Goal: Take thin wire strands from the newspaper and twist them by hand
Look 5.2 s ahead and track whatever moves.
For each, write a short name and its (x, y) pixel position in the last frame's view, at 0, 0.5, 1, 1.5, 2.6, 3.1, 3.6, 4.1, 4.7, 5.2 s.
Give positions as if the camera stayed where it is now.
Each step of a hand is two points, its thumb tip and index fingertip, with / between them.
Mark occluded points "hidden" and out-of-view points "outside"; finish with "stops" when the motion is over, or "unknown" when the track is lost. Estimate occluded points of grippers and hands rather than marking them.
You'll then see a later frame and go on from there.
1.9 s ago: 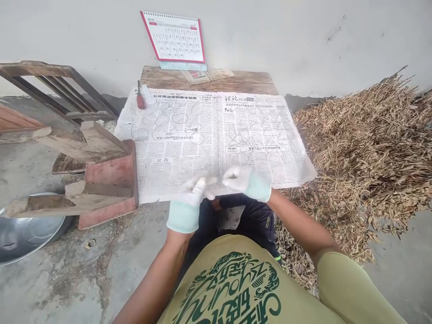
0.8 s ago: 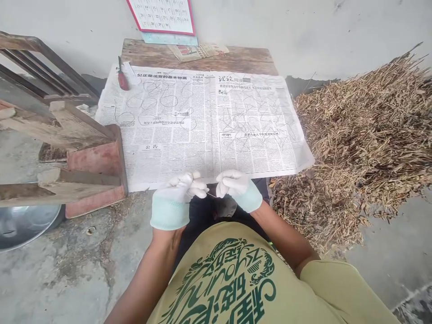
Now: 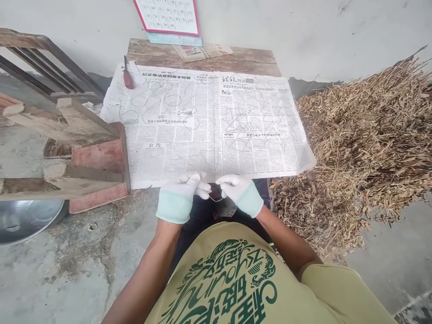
thin wire strand: (216, 200) (226, 189) (222, 193) (222, 195) (219, 195) (221, 195) (222, 199) (221, 201) (221, 197) (219, 195)
left hand: (201, 172)/(205, 176) (213, 180)/(220, 178) (211, 182)/(217, 188) (211, 185)/(218, 187) (204, 191)/(209, 195) (208, 190)/(213, 195) (210, 193)/(218, 197) (217, 199)/(220, 194) (223, 200)/(220, 207) (216, 196)/(219, 202)
right hand: (223, 184)/(216, 185) (228, 177)/(221, 173) (222, 179)/(212, 178) (224, 179)/(215, 178) (232, 178)/(218, 178) (230, 185)/(227, 183) (228, 189)/(230, 194) (229, 194)/(233, 198) (220, 197)/(230, 199) (231, 196)/(228, 199)

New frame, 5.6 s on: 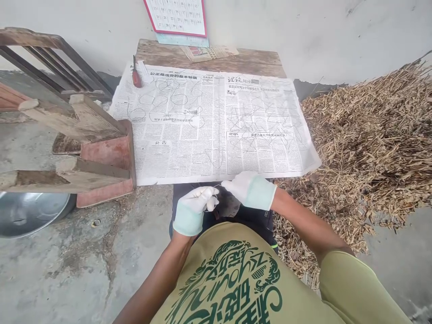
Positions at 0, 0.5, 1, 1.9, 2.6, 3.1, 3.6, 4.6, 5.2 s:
thin wire strand: (219, 187) (214, 192) (218, 187) (218, 191) (217, 186) (216, 188) (216, 193) (222, 197) (219, 197)
left hand: (212, 188)/(217, 194) (213, 190)/(217, 197) (207, 185)/(211, 194) (214, 194)/(216, 204) (210, 190)/(211, 202) (207, 182)/(212, 192) unknown
right hand: (232, 191)/(230, 191) (229, 192)/(227, 193) (229, 178)/(230, 175) (224, 190)/(233, 196) (231, 182)/(222, 177) (223, 186)/(224, 189) (219, 183)/(222, 194) (223, 182)/(219, 191) (222, 188)/(227, 196)

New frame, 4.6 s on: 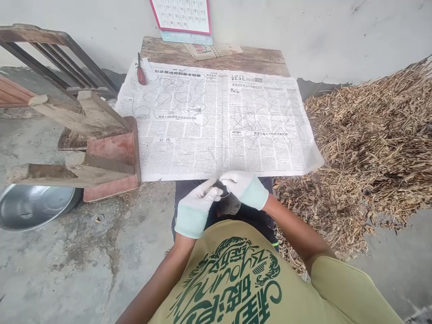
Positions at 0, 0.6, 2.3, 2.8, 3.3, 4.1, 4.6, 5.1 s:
thin wire strand: hidden hidden hidden hidden (230, 145) (215, 167) (214, 174) (213, 188)
left hand: (219, 187)/(216, 178) (212, 181)/(214, 182) (196, 194)/(200, 194) (200, 197)/(203, 196) (201, 197)/(205, 196) (207, 167)/(204, 165) (208, 168)/(210, 173) (194, 169)/(199, 173)
right hand: (225, 180)/(222, 188) (225, 185)/(229, 193) unknown

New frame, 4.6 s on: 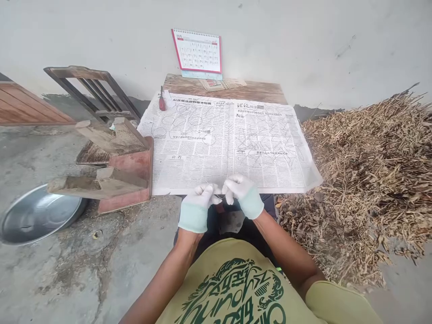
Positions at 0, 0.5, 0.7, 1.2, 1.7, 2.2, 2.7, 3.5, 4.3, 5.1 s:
thin wire strand: (219, 190) (219, 203) (220, 204) (224, 210) (226, 203) (230, 202) (236, 209) (232, 198) (224, 198) (226, 196)
left hand: (215, 184)/(216, 189) (203, 185)/(206, 189) (203, 185)/(206, 187) (210, 189)/(213, 192) (210, 184)/(211, 188) (221, 191)/(222, 190) (223, 195)/(226, 198) (226, 201)/(206, 223) (208, 192)/(213, 219) (225, 202)/(219, 191)
right hand: (226, 184)/(223, 189) (227, 189)/(221, 189) (227, 190)/(222, 191) (229, 192)/(223, 196) (232, 188)/(225, 185) (233, 185)/(226, 185) (234, 183)/(232, 190) (246, 192)/(250, 202) (242, 192)/(235, 199) (232, 197)/(226, 193)

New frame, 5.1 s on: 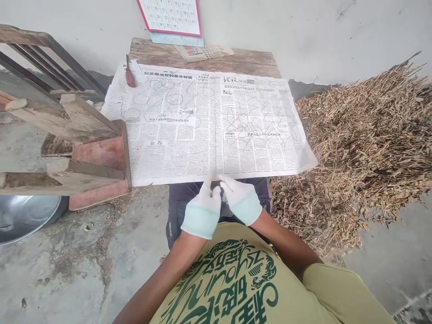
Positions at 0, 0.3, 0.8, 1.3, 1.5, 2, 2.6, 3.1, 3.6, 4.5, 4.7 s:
thin wire strand: (216, 182) (213, 182) (215, 182) (214, 183) (216, 189) (216, 195) (216, 195) (215, 192) (212, 195) (217, 197) (220, 202)
left hand: (215, 188)/(209, 177) (214, 187)/(213, 179) (212, 184)/(206, 174) (215, 185)/(210, 174) (214, 187)/(217, 181) (209, 185)/(213, 193) (212, 186)/(213, 189) (210, 189)/(210, 199) unknown
right hand: (222, 183)/(216, 179) (219, 193)/(212, 185) (218, 189)/(210, 184) (216, 189)/(213, 188) (218, 190)/(215, 191) (216, 182)/(211, 180) (215, 176)/(211, 180) (214, 179)/(209, 183) (218, 185)/(211, 186) stops

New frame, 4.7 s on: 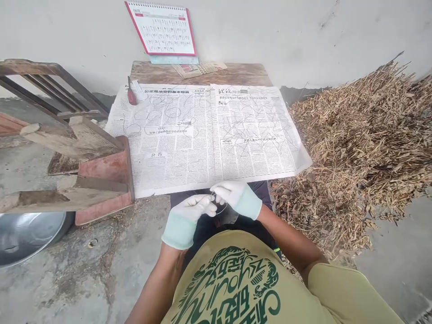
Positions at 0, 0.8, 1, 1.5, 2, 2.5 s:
thin wire strand: (220, 208) (223, 214) (218, 207) (208, 197) (220, 209) (215, 203)
left hand: (212, 197)/(213, 200) (218, 207)/(215, 216) (210, 201)/(210, 209) (203, 195)/(205, 202) (210, 202)/(212, 209) (203, 197)/(206, 200)
right hand: (216, 189)/(210, 195) (220, 177)/(217, 188) (227, 170)/(220, 182) (218, 198)/(212, 200) (210, 181)/(209, 192) (213, 185)/(211, 193)

